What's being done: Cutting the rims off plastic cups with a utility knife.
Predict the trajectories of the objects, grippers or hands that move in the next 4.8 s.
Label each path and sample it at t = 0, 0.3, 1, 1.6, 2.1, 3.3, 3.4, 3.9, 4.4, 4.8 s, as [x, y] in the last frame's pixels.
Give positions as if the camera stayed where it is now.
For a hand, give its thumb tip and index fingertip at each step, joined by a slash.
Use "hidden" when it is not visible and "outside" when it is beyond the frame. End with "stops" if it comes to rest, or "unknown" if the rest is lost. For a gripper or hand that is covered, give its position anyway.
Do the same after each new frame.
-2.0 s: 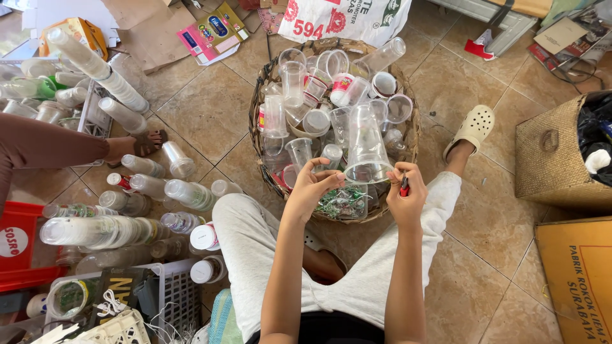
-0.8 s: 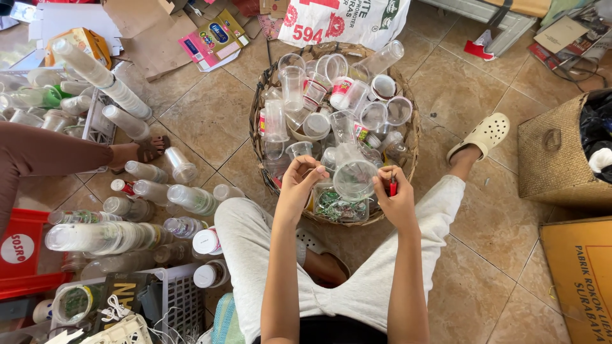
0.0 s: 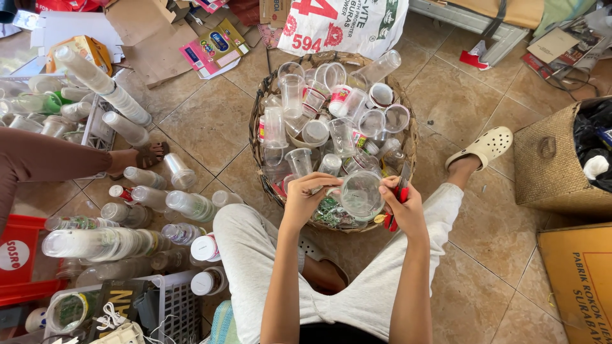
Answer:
large clear plastic cup: [361, 194] [362, 194] [362, 178] [358, 179] [396, 180] [391, 181] [387, 174] [338, 170] [308, 174] [315, 176]
red utility knife: [399, 196] [399, 197] [392, 195] [378, 196] [431, 202] [431, 209] [430, 214] [400, 203] [355, 209] [348, 219]
left hand: [336, 186]/[341, 181] [336, 184]/[342, 183] [339, 173]/[341, 175] [337, 177]/[342, 182] [312, 176]/[310, 177] [353, 188]/[352, 205] [352, 190]/[349, 204] [354, 181]/[345, 166] [295, 177]/[323, 163] [307, 170]/[335, 170]
right hand: [382, 187]/[387, 187] [384, 187]/[385, 183] [363, 182]/[376, 173] [370, 182]/[367, 183] [418, 183]/[413, 192] [422, 188]/[421, 192] [432, 191]/[428, 193] [388, 183]/[391, 182] [348, 212]/[349, 193] [336, 219]/[327, 204]

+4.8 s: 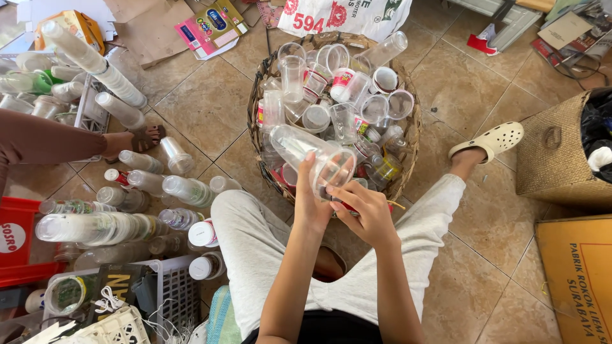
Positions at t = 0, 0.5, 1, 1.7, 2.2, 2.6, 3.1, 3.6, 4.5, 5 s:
large clear plastic cup: [314, 159] [319, 160] [321, 163] [308, 158] [290, 167] [293, 176] [295, 173] [293, 180] [296, 201] [279, 195]
red utility knife: [346, 203] [350, 196] [368, 199] [381, 206] [374, 207] [374, 201] [374, 208] [373, 205] [367, 213] [354, 221]
left hand: [306, 152]/[334, 154] [327, 158]/[346, 156] [334, 164]/[334, 157] [341, 179]/[309, 144] [338, 187]/[273, 142] [343, 180]/[276, 145] [341, 178]/[280, 146] [342, 185]/[277, 150] [346, 190]/[272, 172] [329, 188]/[262, 169]
right hand: [334, 203]/[325, 187] [337, 192]/[334, 184] [354, 189]/[350, 180] [365, 203]/[360, 193] [359, 202]/[353, 191] [362, 199]/[357, 187] [359, 207]/[356, 198] [369, 210]/[362, 186] [373, 199]/[358, 174] [358, 204]/[341, 174]

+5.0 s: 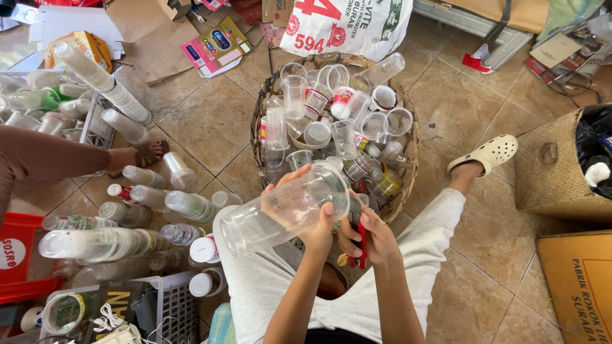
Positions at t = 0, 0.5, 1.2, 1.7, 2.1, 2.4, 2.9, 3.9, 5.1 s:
large clear plastic cup: [286, 210] [285, 196] [328, 174] [338, 179] [341, 180] [343, 180] [323, 189] [320, 219] [298, 203]
red utility knife: [359, 234] [358, 233] [370, 220] [373, 218] [375, 221] [390, 225] [396, 224] [384, 234] [366, 240]
left hand: [336, 203]/[270, 184] [324, 200]/[277, 172] [332, 177]/[330, 167] [349, 194]/[339, 174] [359, 197]/[344, 173] [364, 199]/[346, 171] [372, 218]/[315, 166] [378, 212]/[287, 185] [357, 202]/[278, 182]
right hand: [363, 217]/[346, 188] [361, 217]/[335, 193] [357, 218]/[360, 197] [361, 216]/[355, 206] [364, 216]/[358, 211] [372, 216]/[369, 214] [384, 218]/[378, 208] [395, 227]/[388, 206] [369, 222]/[353, 196]

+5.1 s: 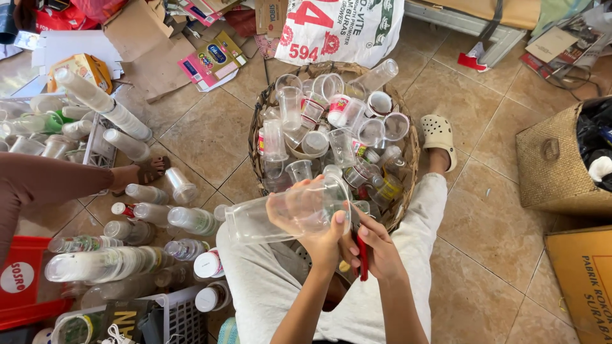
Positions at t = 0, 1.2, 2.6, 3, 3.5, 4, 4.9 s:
large clear plastic cup: [290, 213] [317, 194] [311, 202] [310, 202] [308, 208] [306, 218] [300, 191]
red utility knife: [361, 247] [372, 230] [371, 231] [372, 228] [372, 232] [376, 244] [354, 238]
left hand: [347, 210]/[270, 193] [346, 205]/[320, 183] [360, 225]/[304, 179] [354, 235]/[303, 180] [358, 236]/[286, 183] [359, 254]/[295, 186] [308, 209]/[303, 175]
right hand: [363, 228]/[346, 203] [358, 224]/[352, 207] [375, 225]/[377, 194] [377, 230]/[378, 205] [374, 226]/[372, 210] [382, 232]/[381, 219] [339, 234]/[333, 227]

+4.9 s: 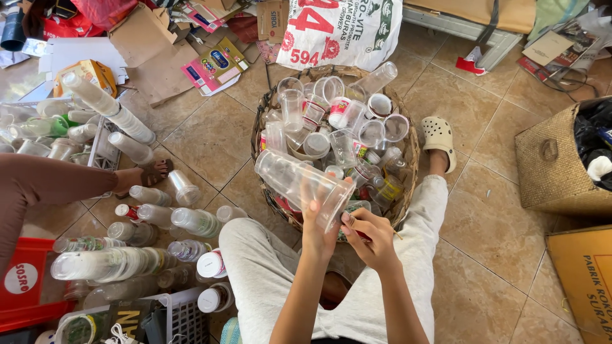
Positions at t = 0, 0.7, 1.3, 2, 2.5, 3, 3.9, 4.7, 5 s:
large clear plastic cup: [304, 185] [285, 207] [285, 208] [304, 209] [303, 213] [304, 210] [312, 212] [302, 205] [300, 191]
red utility knife: [358, 230] [361, 233] [358, 238] [380, 226] [376, 229] [375, 230] [379, 231] [373, 231] [370, 230]
left hand: [312, 203]/[306, 171] [334, 205]/[271, 187] [332, 204]/[272, 188] [357, 216]/[295, 185] [356, 218]/[289, 185] [353, 221]/[294, 182] [362, 230]/[302, 181] [330, 248]/[292, 176] [298, 215]/[295, 169]
right hand: [343, 227]/[338, 220] [348, 231]/[345, 225] [346, 239]/[341, 235] [371, 225]/[366, 217] [371, 228]/[365, 221] [371, 229]/[365, 223] [379, 220]/[371, 215] [366, 232]/[363, 227] [357, 226]/[355, 224]

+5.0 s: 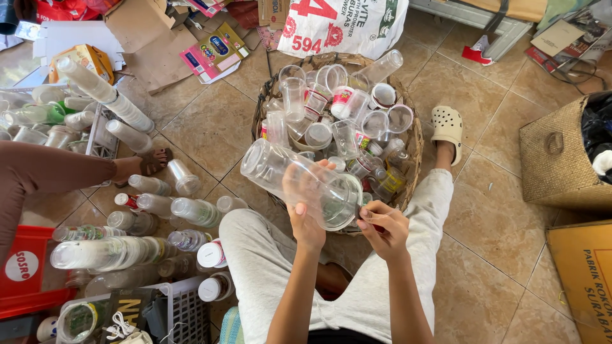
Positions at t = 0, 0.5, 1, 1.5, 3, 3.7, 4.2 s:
large clear plastic cup: [302, 183] [291, 191] [292, 195] [304, 200] [296, 192] [299, 198] [303, 204]
left hand: [300, 208]/[297, 161] [335, 208]/[283, 168] [340, 211]/[285, 168] [350, 222]/[298, 171] [345, 204]/[286, 166] [349, 208]/[287, 169] [354, 217]/[294, 174]
right hand: [360, 220]/[358, 217] [355, 221]/[353, 218] [355, 218]/[352, 215] [370, 218]/[364, 210] [359, 220]/[356, 213] [366, 221]/[368, 203] [373, 216]/[362, 213]

